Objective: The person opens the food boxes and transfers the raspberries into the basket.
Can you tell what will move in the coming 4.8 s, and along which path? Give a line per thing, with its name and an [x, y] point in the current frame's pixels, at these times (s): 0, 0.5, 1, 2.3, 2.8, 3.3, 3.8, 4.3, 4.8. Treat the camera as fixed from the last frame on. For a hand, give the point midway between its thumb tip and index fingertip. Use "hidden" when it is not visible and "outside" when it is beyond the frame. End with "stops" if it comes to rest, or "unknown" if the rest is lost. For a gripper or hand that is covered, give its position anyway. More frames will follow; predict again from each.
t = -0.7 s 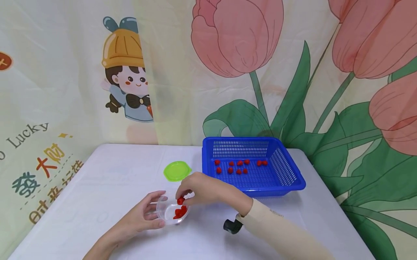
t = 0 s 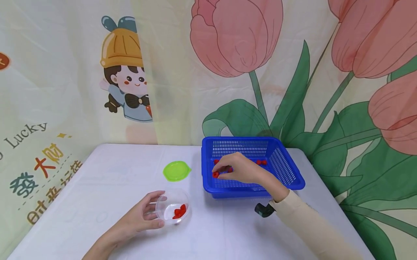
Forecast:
red raspberry: [216, 174] [240, 168] [249, 166] [250, 168] stops
right hand: [205, 175] [229, 167] [238, 166] [239, 167] [238, 168] [239, 168] [229, 163] [203, 169] [182, 184]

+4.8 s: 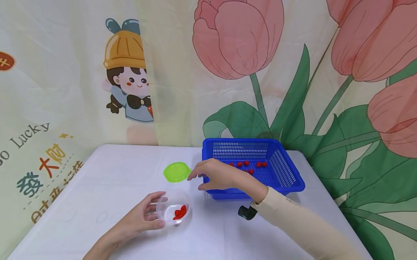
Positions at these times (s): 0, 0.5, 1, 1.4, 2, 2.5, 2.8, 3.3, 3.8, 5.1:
red raspberry: [178, 213] [178, 213] [178, 213] [178, 213] [178, 213] [178, 211] [179, 207] [200, 186] [231, 168] [258, 166]
right hand: [183, 184] [171, 198] [167, 205] [167, 208] [168, 212] [168, 212] [169, 207] [189, 187] [219, 169] [245, 166]

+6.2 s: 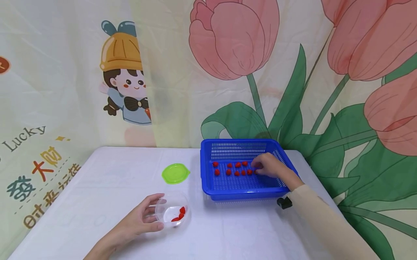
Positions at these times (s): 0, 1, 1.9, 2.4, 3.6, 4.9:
red raspberry: [175, 220] [175, 220] [175, 220] [175, 220] [173, 218] [241, 165]
right hand: [242, 168] [195, 175] [168, 202] [163, 213] [164, 218] [230, 165]

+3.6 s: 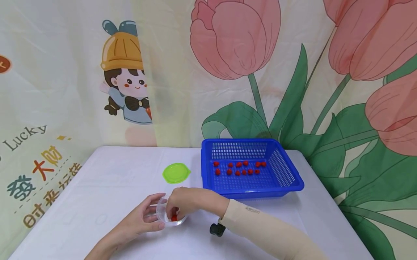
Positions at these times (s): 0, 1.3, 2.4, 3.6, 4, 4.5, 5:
red raspberry: [174, 217] [242, 165] [263, 170] hidden hidden [263, 172] [263, 172]
right hand: [165, 217] [231, 165] [250, 169] [224, 166] [197, 175] [173, 192] [169, 203]

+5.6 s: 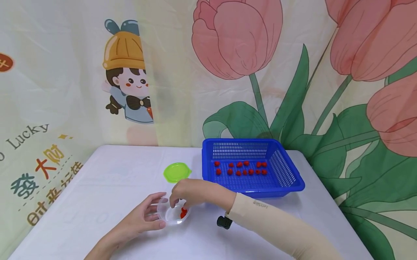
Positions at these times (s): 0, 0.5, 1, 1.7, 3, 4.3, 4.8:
red raspberry: [183, 214] [183, 214] [182, 215] [182, 200] [219, 172] [220, 179] [220, 180]
right hand: [169, 208] [169, 214] [169, 214] [170, 198] [210, 171] [209, 178] [209, 172]

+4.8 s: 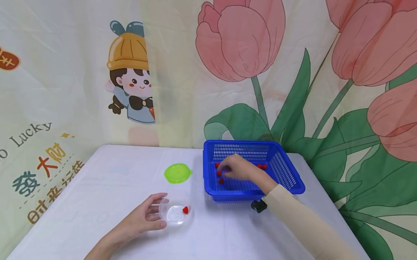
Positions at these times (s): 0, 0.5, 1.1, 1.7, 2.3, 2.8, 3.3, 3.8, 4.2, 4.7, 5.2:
red raspberry: [186, 210] [186, 210] [186, 210] [186, 210] [186, 210] [186, 210] [186, 210] [185, 211] [182, 211] [182, 203] [198, 183]
right hand: [210, 173] [192, 178] [174, 197] [171, 205] [172, 206] [172, 207] [174, 208] [175, 209] [170, 211] [171, 202] [187, 182]

